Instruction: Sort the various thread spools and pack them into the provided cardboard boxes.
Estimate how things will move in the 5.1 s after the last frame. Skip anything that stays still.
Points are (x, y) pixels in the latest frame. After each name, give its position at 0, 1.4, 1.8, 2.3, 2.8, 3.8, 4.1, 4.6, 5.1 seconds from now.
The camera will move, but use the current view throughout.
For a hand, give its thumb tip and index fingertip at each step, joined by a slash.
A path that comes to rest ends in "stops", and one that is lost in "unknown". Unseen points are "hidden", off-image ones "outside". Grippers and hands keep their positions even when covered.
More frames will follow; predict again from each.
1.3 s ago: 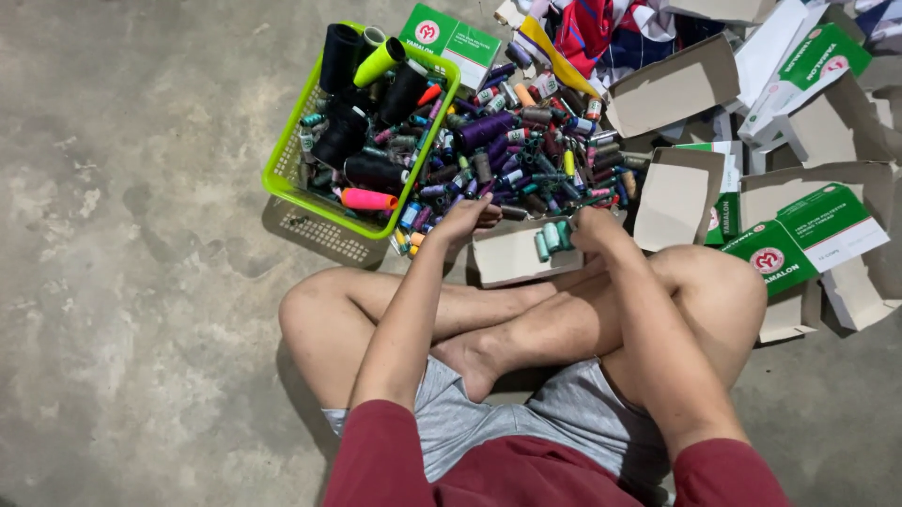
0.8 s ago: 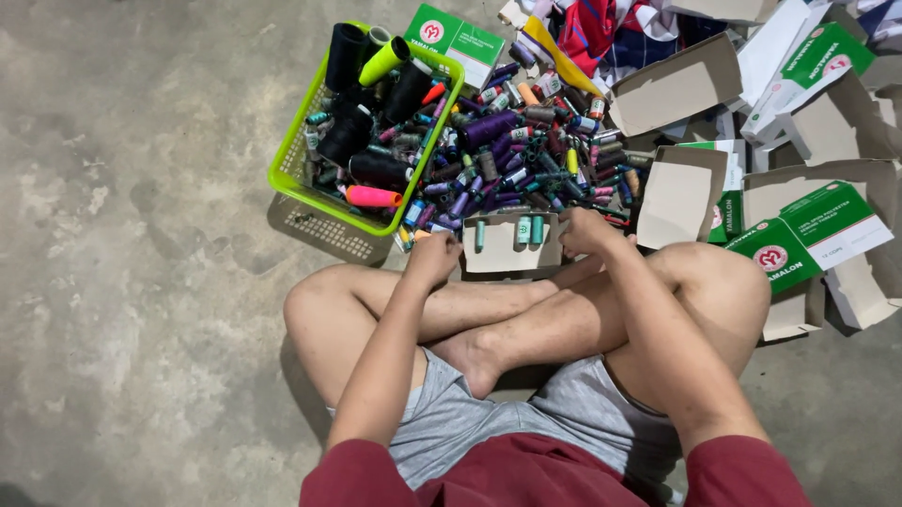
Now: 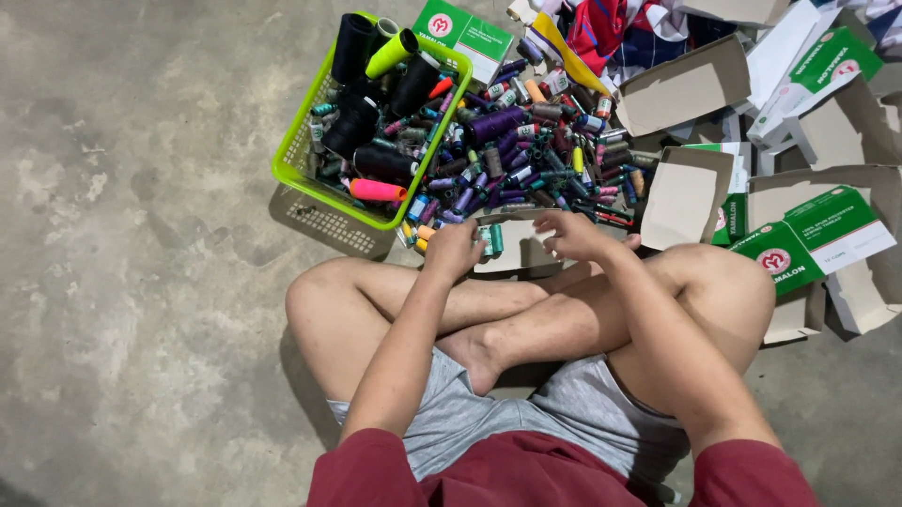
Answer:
small open cardboard box: (514, 244) (521, 237) (521, 241) (526, 259) (526, 252) (528, 230) stops
mint thread spool with white label: (485, 241) (482, 223) (483, 235) hidden hidden hidden hidden (489, 225) (489, 225)
left hand: (481, 243)/(472, 241) (503, 247)/(506, 231) (489, 230)/(492, 218) (498, 247)/(501, 232) (491, 221)/(495, 220) (532, 152)/(535, 133) (538, 161)/(541, 155) (508, 152)/(507, 126) (508, 167)/(499, 133)
right hand: (547, 244)/(535, 227) (560, 214)/(556, 213) (552, 230)/(547, 228) (544, 258)/(546, 239) (604, 216)/(602, 191) (582, 177)/(581, 161) (575, 184)/(573, 168) stops

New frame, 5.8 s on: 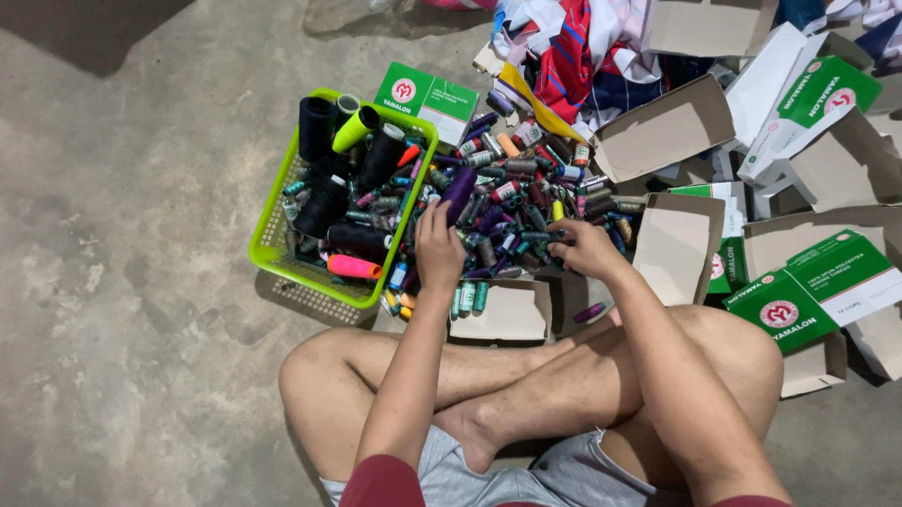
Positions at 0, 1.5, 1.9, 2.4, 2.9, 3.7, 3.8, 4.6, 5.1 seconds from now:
dark green thread spool: (558, 235) (572, 223) (552, 227) (564, 233) hidden hidden hidden hidden hidden
left hand: (451, 228)/(451, 201) (455, 229)/(448, 231) (484, 253)/(478, 254) (499, 243)/(499, 228) (532, 224)/(530, 203) (561, 239)/(554, 231) (562, 247)/(554, 233) (528, 268)/(535, 263) (521, 261)/(529, 256)
right hand: (553, 246)/(547, 229) (567, 232)/(561, 214) (560, 236)/(554, 233) (557, 245)/(552, 229) (562, 233)/(557, 210) (574, 230)/(586, 216) (574, 231)/(586, 220) (588, 193)/(589, 195) (606, 206)/(610, 201)

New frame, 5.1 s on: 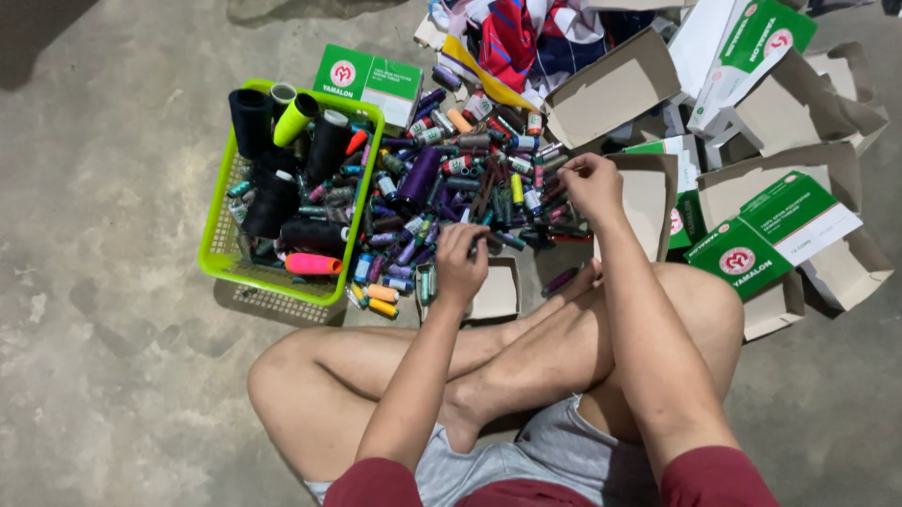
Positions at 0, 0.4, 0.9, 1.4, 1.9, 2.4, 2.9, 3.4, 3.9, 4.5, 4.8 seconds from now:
dark green thread spool: hidden hidden hidden hidden (542, 212) (518, 240) stops
left hand: (481, 236)/(489, 231) (440, 239)/(445, 234) (448, 236)/(453, 232) (469, 298)/(468, 275) (378, 284)/(376, 279) (398, 278)/(405, 269) (434, 272)/(430, 260) (446, 260)/(438, 254) (439, 259)/(430, 227) (437, 251)/(435, 242) (441, 257)/(442, 245)
right hand: (562, 171)/(566, 166) (548, 207)/(544, 204) (558, 241)/(571, 218) (549, 238)/(560, 231) (533, 234)/(536, 239) (515, 254)/(533, 256) (525, 254)/(535, 253) stops

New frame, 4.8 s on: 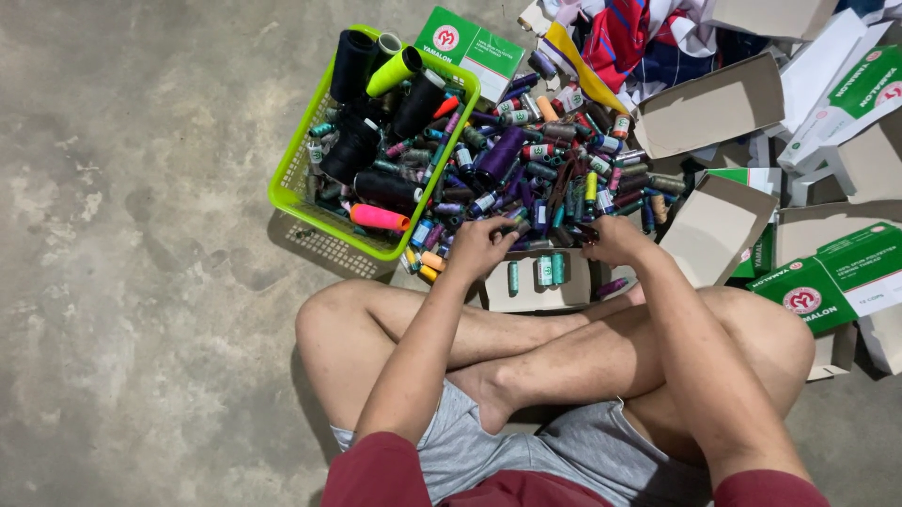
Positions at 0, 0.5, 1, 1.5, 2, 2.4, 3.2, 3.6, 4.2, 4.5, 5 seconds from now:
large purple thread cone: (500, 154) (500, 154) (500, 154) (500, 154) (507, 157) (525, 167) stops
dark green thread spool: (588, 232) (588, 233) (587, 234) (558, 212) hidden hidden hidden (530, 212) (572, 219) (569, 214) hidden
left hand: (511, 237)/(513, 225) (508, 229)/(508, 217) (508, 230)/(507, 212) (490, 219)/(485, 204) (474, 203)/(471, 194) (479, 212)/(459, 177) (485, 198)/(486, 189) (489, 215)/(481, 187) (476, 206)/(478, 185) (338, 197)/(342, 171) (266, 183)/(271, 172)
right hand: (585, 251)/(594, 249) (584, 251)/(594, 249) (583, 254)/(594, 250) (533, 212)/(535, 195) (473, 179)/(486, 155) (508, 197)/(510, 168) (502, 202)/(515, 166) (507, 235)/(511, 195) (554, 215)/(554, 214) (552, 214)/(553, 211) (421, 187)/(408, 182)

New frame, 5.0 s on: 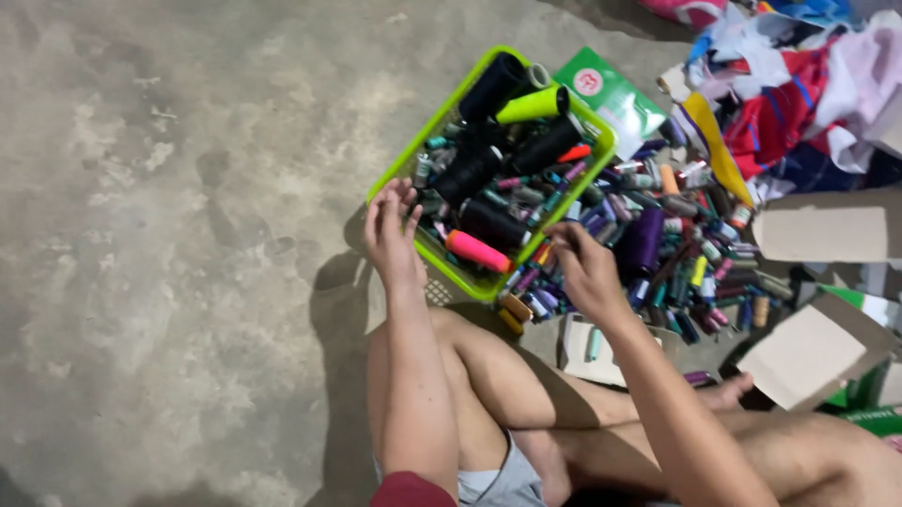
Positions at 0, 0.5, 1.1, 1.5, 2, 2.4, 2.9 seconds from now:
left hand: (395, 194)/(398, 182) (375, 189)/(378, 177) (365, 200)/(366, 193) (374, 194)/(372, 187) (380, 190)/(382, 183) stops
right hand: (559, 240)/(544, 231) (451, 210)/(449, 161) (438, 144)/(439, 133) (437, 151)/(434, 133) (438, 147)/(408, 123) (429, 150)/(413, 126) (428, 149)/(415, 132)

